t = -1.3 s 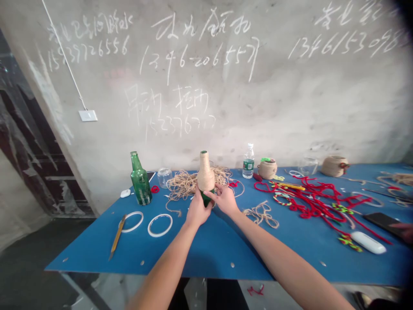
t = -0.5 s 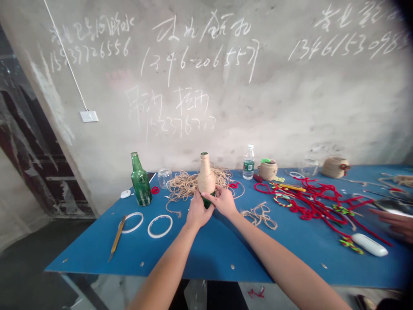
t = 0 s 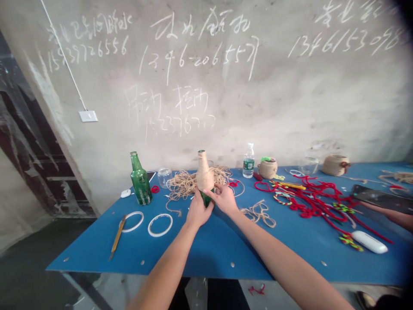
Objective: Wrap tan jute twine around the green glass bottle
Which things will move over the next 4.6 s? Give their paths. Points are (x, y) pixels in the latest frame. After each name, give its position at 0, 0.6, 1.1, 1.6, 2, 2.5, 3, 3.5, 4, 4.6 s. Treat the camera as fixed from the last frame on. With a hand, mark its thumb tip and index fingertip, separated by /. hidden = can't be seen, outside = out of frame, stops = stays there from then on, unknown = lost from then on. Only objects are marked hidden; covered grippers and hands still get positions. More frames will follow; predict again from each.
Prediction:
loose length of tan jute twine: (257, 214) (257, 214) (257, 214) (257, 214) (257, 214) (255, 213) (254, 213) (253, 214) (253, 213) (248, 213)

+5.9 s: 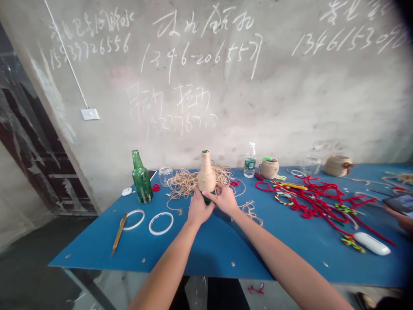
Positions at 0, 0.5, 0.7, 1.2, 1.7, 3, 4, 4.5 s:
left hand: (213, 198)/(203, 187) (214, 199)/(205, 189) (213, 198)/(204, 190) (205, 192)/(206, 189) (216, 200)/(207, 189) stops

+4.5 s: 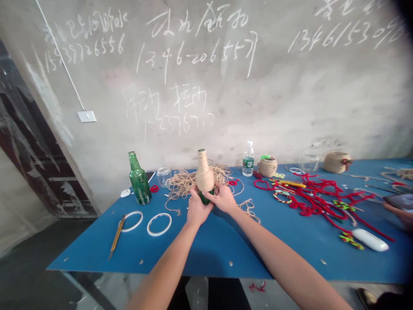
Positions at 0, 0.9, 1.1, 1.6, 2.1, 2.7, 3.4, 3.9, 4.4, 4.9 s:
left hand: (214, 199)/(200, 186) (207, 194)/(203, 186) (199, 190)/(202, 185) (203, 193)/(204, 186) (198, 190)/(201, 184) (209, 200)/(203, 186) (201, 192)/(202, 185) (201, 191)/(203, 184) (200, 191)/(203, 185) (211, 198)/(203, 188)

